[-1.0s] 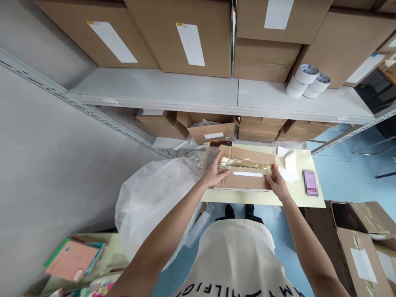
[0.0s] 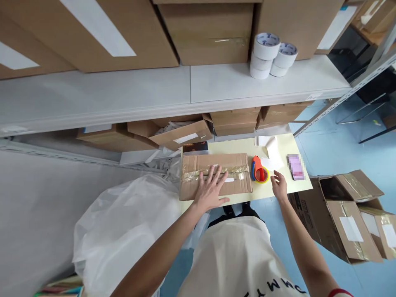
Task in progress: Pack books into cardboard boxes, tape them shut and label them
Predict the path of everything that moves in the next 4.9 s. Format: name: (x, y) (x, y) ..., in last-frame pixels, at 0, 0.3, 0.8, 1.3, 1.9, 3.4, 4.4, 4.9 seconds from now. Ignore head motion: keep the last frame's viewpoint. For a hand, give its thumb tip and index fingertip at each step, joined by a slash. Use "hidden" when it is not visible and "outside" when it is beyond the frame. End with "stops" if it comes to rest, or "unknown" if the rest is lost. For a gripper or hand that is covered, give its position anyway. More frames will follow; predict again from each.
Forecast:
taped cardboard box with white label: (215, 176) (214, 168) (216, 166) (218, 167) (217, 169) (224, 197) (235, 181) (232, 181)
orange and blue tape dispenser: (259, 171) (259, 168) (260, 173) (285, 175) (286, 181) (240, 174) (254, 183) (255, 179)
left hand: (227, 197)/(227, 172) (231, 178)/(220, 162) (232, 178)/(220, 158) (228, 190)/(222, 165) (221, 175)/(211, 145) (222, 172)/(226, 175) (201, 187)/(204, 180) (215, 188)/(198, 172)
right hand: (272, 175)/(272, 170) (256, 183)/(254, 173) (251, 182)/(253, 169) (290, 184)/(292, 173) (292, 189)/(295, 179) (247, 162)/(247, 160) (256, 172)/(270, 177) (258, 169)/(270, 174)

